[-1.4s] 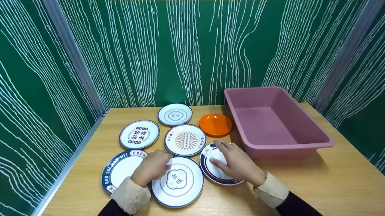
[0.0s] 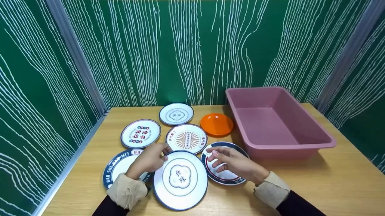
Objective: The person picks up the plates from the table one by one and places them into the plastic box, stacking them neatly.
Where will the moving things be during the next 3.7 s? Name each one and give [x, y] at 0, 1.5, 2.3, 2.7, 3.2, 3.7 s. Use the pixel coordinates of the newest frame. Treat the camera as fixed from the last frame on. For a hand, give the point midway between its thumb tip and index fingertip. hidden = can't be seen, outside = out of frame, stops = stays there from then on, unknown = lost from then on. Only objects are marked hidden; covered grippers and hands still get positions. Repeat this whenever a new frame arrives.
large white plate with blue flower outline: [180, 179] [192, 166] [207, 143] [221, 128] [243, 117] [265, 116]
left hand: [178, 153] [180, 146] [173, 140] [161, 142] [135, 142] [121, 154]
right hand: [218, 151] [218, 153] [236, 131] [251, 121] [273, 116] [294, 118]

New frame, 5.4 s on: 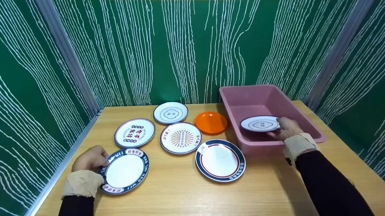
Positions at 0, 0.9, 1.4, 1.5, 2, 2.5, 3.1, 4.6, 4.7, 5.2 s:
plate with blue lettered rim: [124, 171] [124, 170] [128, 168] [129, 165] [139, 148] [149, 132] [158, 123] [172, 117] [173, 117] [180, 117]
left hand: [115, 161] [115, 160] [120, 153] [120, 151] [126, 140] [134, 132] [144, 129] [163, 131] stops
right hand: [282, 120] [276, 120] [283, 116] [280, 115] [268, 114] [263, 104] [242, 101] [201, 118] [201, 119] [209, 116]

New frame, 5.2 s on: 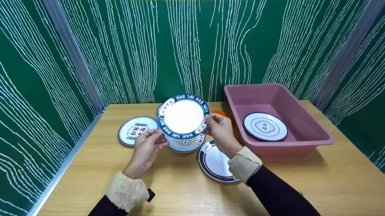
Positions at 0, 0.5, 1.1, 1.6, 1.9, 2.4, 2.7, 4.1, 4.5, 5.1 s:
plate with blue lettered rim: [183, 116] [211, 110] [236, 105] [254, 106] [262, 108] [274, 111] [274, 116] [268, 123] [266, 123] [268, 125]
white plate with red characters: [138, 130] [138, 130] [138, 130] [144, 128] [145, 128] [144, 129] [145, 128] [152, 122] [152, 122] [157, 114]
left hand: [168, 129] [149, 132] [131, 134] [130, 138] [129, 139] [130, 139] [129, 136] [132, 129] [133, 126] [135, 119]
right hand: [213, 115] [239, 108] [265, 108] [284, 111] [291, 113] [303, 116] [300, 119] [287, 122] [286, 121] [291, 113]

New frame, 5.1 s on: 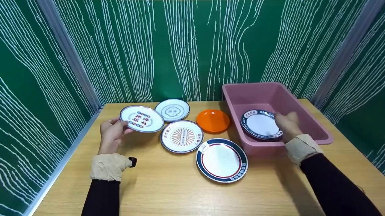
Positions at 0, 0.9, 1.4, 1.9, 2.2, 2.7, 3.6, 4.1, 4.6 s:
white plate with red characters: [141, 119] [171, 109] [181, 107] [190, 108] [191, 109] [194, 109] [226, 107] [247, 107] [259, 110]
left hand: [132, 119] [157, 111] [167, 112] [175, 115] [177, 116] [178, 116] [172, 127] [168, 132] [171, 134]
right hand: [289, 112] [262, 96] [232, 100] [221, 106] [221, 107] [223, 107] [258, 105] [277, 110] [288, 113]

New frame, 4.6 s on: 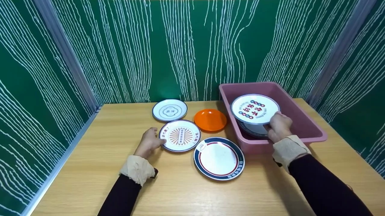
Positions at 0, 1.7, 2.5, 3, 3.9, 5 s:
white plate with red characters: [255, 109] [255, 121] stops
white plate with orange sunburst: [180, 136] [179, 136] [179, 135] [179, 134] [178, 131] [176, 118]
left hand: [169, 133] [172, 138] [171, 138] [171, 135] [170, 128] [165, 118]
right hand: [284, 111] [280, 116] [279, 116] [281, 117] [270, 110] [250, 103]

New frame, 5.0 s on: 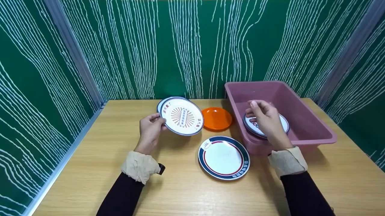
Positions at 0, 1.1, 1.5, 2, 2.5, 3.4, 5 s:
white plate with orange sunburst: [182, 116] [202, 106] [210, 109] [214, 111] [226, 107] [260, 101] [270, 117]
left hand: [170, 115] [186, 111] [193, 115] [197, 117] [202, 125] [205, 149] [211, 155]
right hand: [258, 102] [245, 104] [237, 110] [240, 111] [255, 105] [289, 101] [290, 114]

